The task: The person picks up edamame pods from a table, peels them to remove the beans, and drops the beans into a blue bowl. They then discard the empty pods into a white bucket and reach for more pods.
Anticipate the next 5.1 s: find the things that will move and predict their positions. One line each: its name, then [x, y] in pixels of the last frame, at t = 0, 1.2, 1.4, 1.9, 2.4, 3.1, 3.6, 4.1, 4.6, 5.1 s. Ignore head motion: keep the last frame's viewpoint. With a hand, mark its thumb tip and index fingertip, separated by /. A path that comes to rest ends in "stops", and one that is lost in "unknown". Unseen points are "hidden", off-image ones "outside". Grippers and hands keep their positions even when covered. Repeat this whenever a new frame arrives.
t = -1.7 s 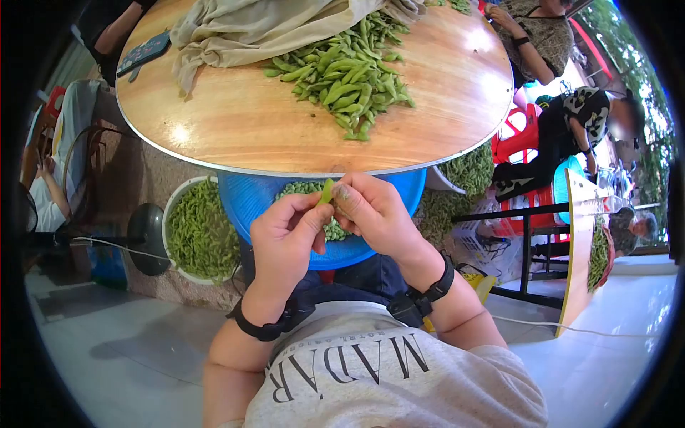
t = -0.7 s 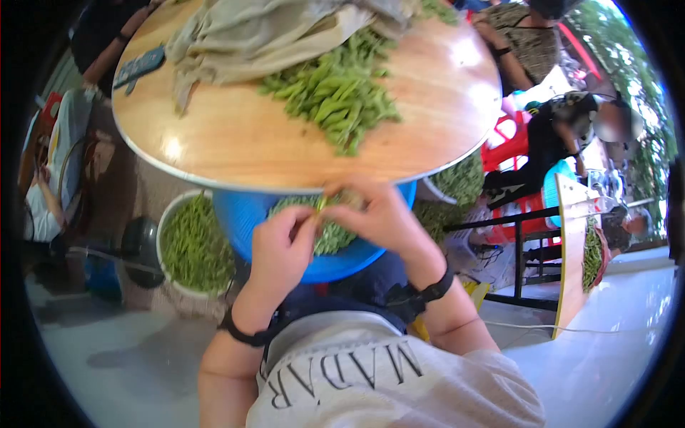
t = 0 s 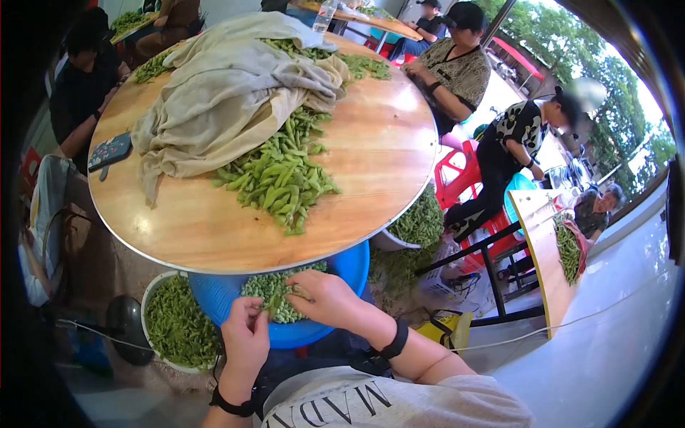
green edamame pod: hidden hidden hidden [296, 161] [286, 257] [264, 289] [283, 309] [292, 310] [291, 297] [294, 284]
left hand: [262, 311]/[259, 303] [185, 318]/[179, 308] [207, 298]/[205, 291] [268, 223]/[270, 210] [289, 272]/[281, 265] [265, 297]/[261, 294] [280, 309]/[283, 315] [283, 301]/[289, 311] [284, 301]/[287, 302] [290, 294]/[285, 283]
right hand: [290, 298]/[296, 286] [271, 201]/[271, 197] [277, 200]/[280, 193] [304, 150]/[300, 156] [303, 237]/[298, 263] [268, 278]/[275, 292] [288, 306]/[294, 309] [296, 309]/[304, 316] [300, 298]/[296, 290] [302, 297]/[302, 292]

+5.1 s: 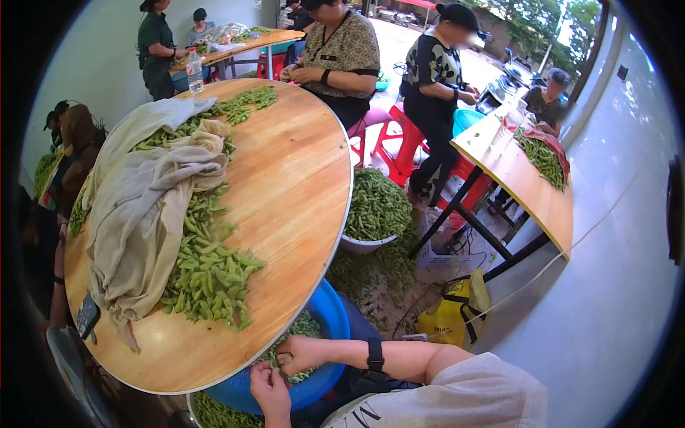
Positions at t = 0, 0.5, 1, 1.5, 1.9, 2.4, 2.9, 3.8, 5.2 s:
green edamame pod: [274, 361] [268, 371] [278, 373] [276, 377] [268, 381] [261, 379] [260, 377] outside hidden
left hand: [276, 370]/[268, 363] [271, 374]/[268, 371] [277, 376]/[273, 372] [274, 383]/[270, 380] [272, 389]/[270, 386] [265, 388]/[264, 385] [254, 385]/[260, 384] outside/[208, 423] [251, 385]/[244, 380]
right hand: [285, 371]/[286, 363] [288, 357]/[289, 355] [283, 368]/[290, 372] [278, 375]/[283, 379] [272, 381]/[276, 382] [268, 383]/[272, 384] [268, 382]/[270, 383] [237, 324]/[235, 313] [244, 365]/[262, 377]

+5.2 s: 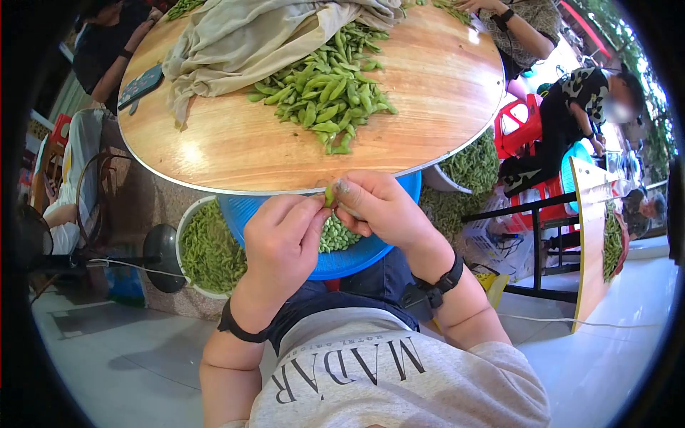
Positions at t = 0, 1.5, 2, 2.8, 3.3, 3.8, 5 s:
green edamame pod: [330, 196] [328, 228] [322, 223] [337, 225] stops
left hand: [321, 212]/[323, 199] [324, 237]/[320, 230] [311, 224]/[320, 229] [331, 228]/[332, 228] [336, 234]/[335, 236] [335, 235]/[329, 232] [329, 227]/[331, 226]
right hand: [338, 183]/[339, 211] [334, 217]/[335, 235] [333, 221]/[332, 237] [346, 227]/[345, 228] [344, 226]/[345, 228] [340, 217]/[346, 227] [342, 222]/[338, 219]

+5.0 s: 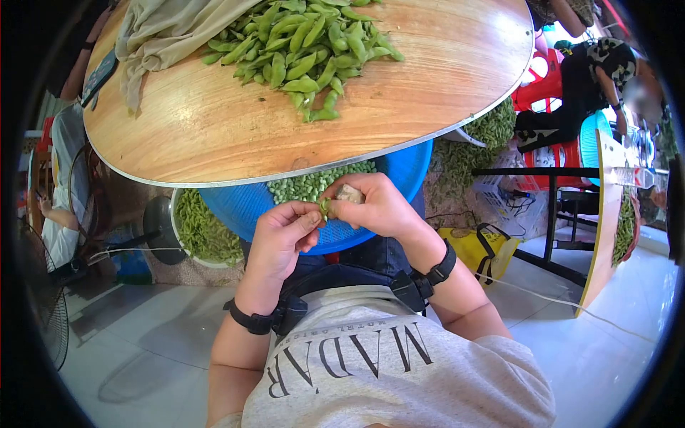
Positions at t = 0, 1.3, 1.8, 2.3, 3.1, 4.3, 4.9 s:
green edamame pod: [324, 208] [329, 226] [311, 209] [302, 219] [301, 218] [311, 241] [304, 214]
left hand: [316, 213]/[319, 210] [318, 234]/[319, 236] [302, 222]/[305, 212] [300, 234]/[295, 227] [288, 214]/[295, 215] [314, 250]/[309, 250] [305, 224]/[308, 223]
right hand: [331, 207]/[327, 201] [335, 220]/[327, 217] [332, 212]/[328, 207] [311, 225]/[312, 227] [313, 221]/[315, 211] [313, 235]/[315, 231] [309, 222]/[316, 220]

